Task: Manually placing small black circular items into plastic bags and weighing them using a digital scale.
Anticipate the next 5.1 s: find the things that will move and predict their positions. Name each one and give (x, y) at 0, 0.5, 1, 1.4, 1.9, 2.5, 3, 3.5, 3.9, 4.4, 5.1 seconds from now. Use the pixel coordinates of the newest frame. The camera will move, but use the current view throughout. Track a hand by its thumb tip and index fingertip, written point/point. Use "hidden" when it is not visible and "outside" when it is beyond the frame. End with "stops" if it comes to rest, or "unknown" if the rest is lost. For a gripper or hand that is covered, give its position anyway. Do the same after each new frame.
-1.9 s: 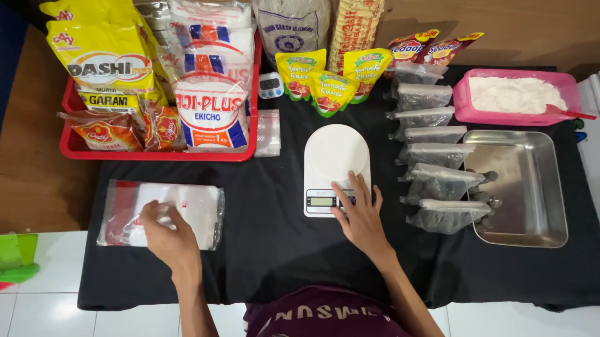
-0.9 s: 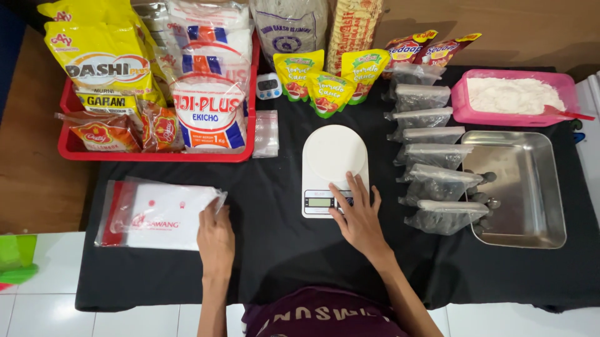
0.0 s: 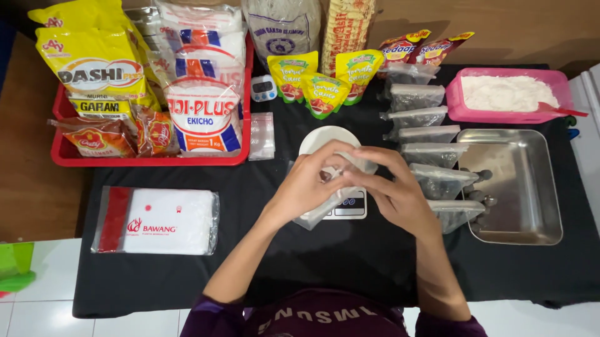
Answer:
clear plastic bag: (330, 192) (339, 181) (337, 174) (332, 180) (338, 215) (356, 210) (351, 163) (367, 180) (329, 215) (352, 190) (343, 203)
left hand: (356, 180)/(359, 155) (346, 152)/(355, 132) (343, 149)/(349, 143) (334, 142)/(340, 146) (339, 171)/(333, 174) (340, 172)/(336, 172) (333, 136)/(330, 138) (350, 165)/(357, 163) (326, 177)/(324, 188) (333, 186)/(331, 197) (341, 194)/(343, 203)
right hand: (356, 180)/(347, 174) (372, 140)/(363, 136) (352, 146)/(357, 148) (376, 151)/(371, 154) (376, 182)/(381, 194) (381, 169)/(397, 174) (392, 138)/(404, 157) (371, 160)/(387, 164) (369, 175)/(372, 177) (373, 153)/(396, 177) (374, 202)/(368, 160)

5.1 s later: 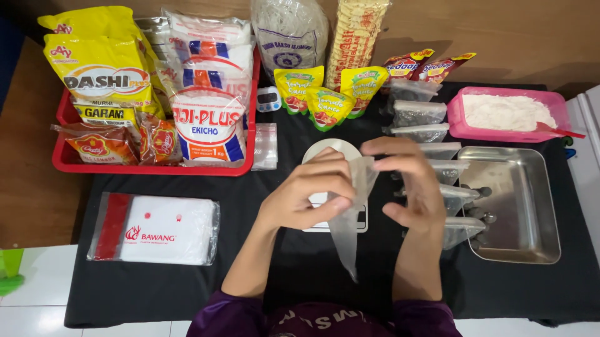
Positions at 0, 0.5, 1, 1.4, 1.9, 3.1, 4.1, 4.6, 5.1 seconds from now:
clear plastic bag: (351, 208) (352, 221) (340, 244) (359, 224) (361, 178) (327, 223) (342, 239) (366, 208) (373, 202)
left hand: (349, 199)/(350, 208) (325, 193)/(321, 206) (327, 214)/(328, 216) (340, 192)/(330, 190) (334, 163)/(332, 131) (351, 202)/(353, 206) (333, 209)/(335, 205) (322, 142)/(322, 144) (362, 171)/(369, 160)
right hand: (380, 208)/(375, 167) (396, 208)/(395, 215) (389, 212)/(393, 216) (383, 193)/(398, 201) (408, 152)/(406, 175) (374, 191)/(373, 196) (389, 214)/(403, 217) (394, 151)/(404, 194) (389, 158)/(399, 181)

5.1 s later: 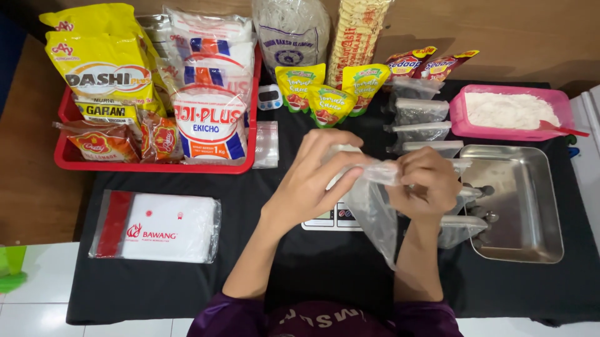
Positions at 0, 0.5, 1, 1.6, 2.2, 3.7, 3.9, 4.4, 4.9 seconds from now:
clear plastic bag: (373, 201) (345, 242) (332, 224) (338, 240) (363, 206) (370, 212) (379, 199) (353, 183) (359, 170)
left hand: (362, 169)/(369, 159) (335, 166)/(344, 176) (336, 194)/(329, 206) (326, 186)/(332, 199) (334, 183)/(341, 187) (334, 151)/(334, 161) (337, 155)/(340, 144) (352, 181)/(363, 171) (348, 163)/(347, 165)
right hand: (389, 157)/(399, 180) (414, 198)/(402, 193) (388, 198)/(386, 202) (382, 202)/(391, 205) (388, 185)/(374, 158) (403, 161)/(411, 166) (412, 148)/(415, 155) (394, 174)/(385, 154) (379, 166)/(377, 167)

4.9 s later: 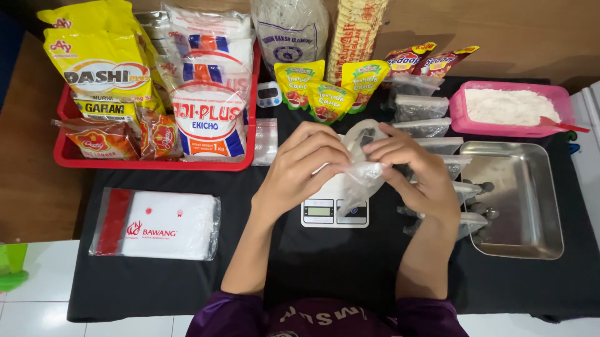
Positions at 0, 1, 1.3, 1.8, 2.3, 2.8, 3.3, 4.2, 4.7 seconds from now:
clear plastic bag: (361, 168) (357, 204) (353, 206) (355, 207) (344, 185) (363, 177) (375, 166) (361, 142) (360, 153)
left hand: (350, 161)/(349, 163) (339, 186)/(333, 194) (339, 185)/(343, 197) (331, 180)/(338, 192) (335, 169)/(332, 164) (336, 179)/(354, 146) (361, 176)/(364, 167) (361, 179)/(364, 154) (343, 167)/(346, 156)
right hand: (381, 165)/(378, 166) (396, 188)/(392, 193) (390, 188)/(386, 193) (402, 197)/(393, 201) (379, 170)/(395, 172) (401, 135)/(413, 167) (389, 145)/(384, 152) (376, 151)/(385, 153) (377, 159)/(374, 145)

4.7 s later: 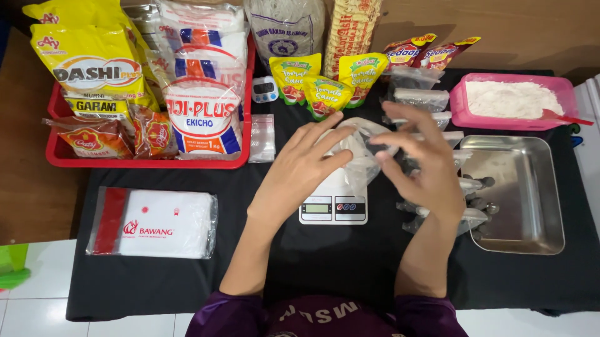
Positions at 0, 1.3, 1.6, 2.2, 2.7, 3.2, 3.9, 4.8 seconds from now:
clear plastic bag: (358, 150) (348, 152) (349, 152) (350, 155) stops
small black round piece: (492, 208) (492, 208) (492, 208) (491, 203) (491, 201) (511, 192) (393, 150) (339, 161)
left hand: (341, 165)/(344, 153) (341, 148)/(333, 135) (337, 144)/(332, 136) (336, 148)/(331, 137) (334, 147)/(331, 138) (331, 149)/(327, 140) (337, 152)/(334, 145) (337, 149)/(335, 144)
right hand: (376, 157)/(373, 142) (364, 153)/(358, 133) (361, 161)/(353, 144) (478, 244)/(492, 204) (480, 210)/(490, 194) (508, 201)/(513, 184) (387, 158)/(394, 138) (361, 156)/(358, 140)

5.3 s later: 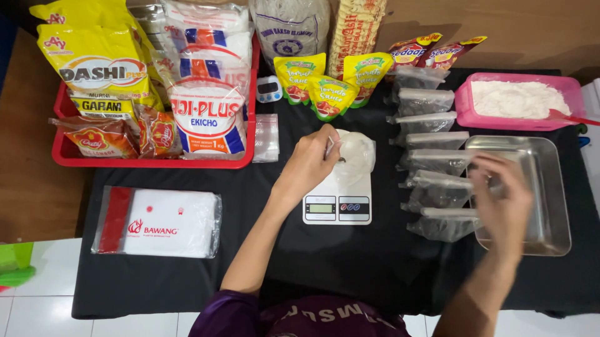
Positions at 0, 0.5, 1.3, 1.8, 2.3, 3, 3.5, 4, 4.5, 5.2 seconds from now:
small black round piece: hidden (488, 195) (493, 195) (496, 165) (391, 155) (354, 153) (340, 155) stops
small black round piece: hidden hidden hidden hidden hidden hidden hidden hidden (492, 223) (509, 204)
right hand: (472, 174)/(476, 161) (493, 204)/(502, 183) (505, 211)/(496, 176) (492, 174)/(496, 155) (387, 165)/(398, 136) (356, 157)/(359, 142) (398, 166)/(402, 154) (501, 230)/(512, 210) (484, 231)/(487, 214) (504, 212)/(508, 195)

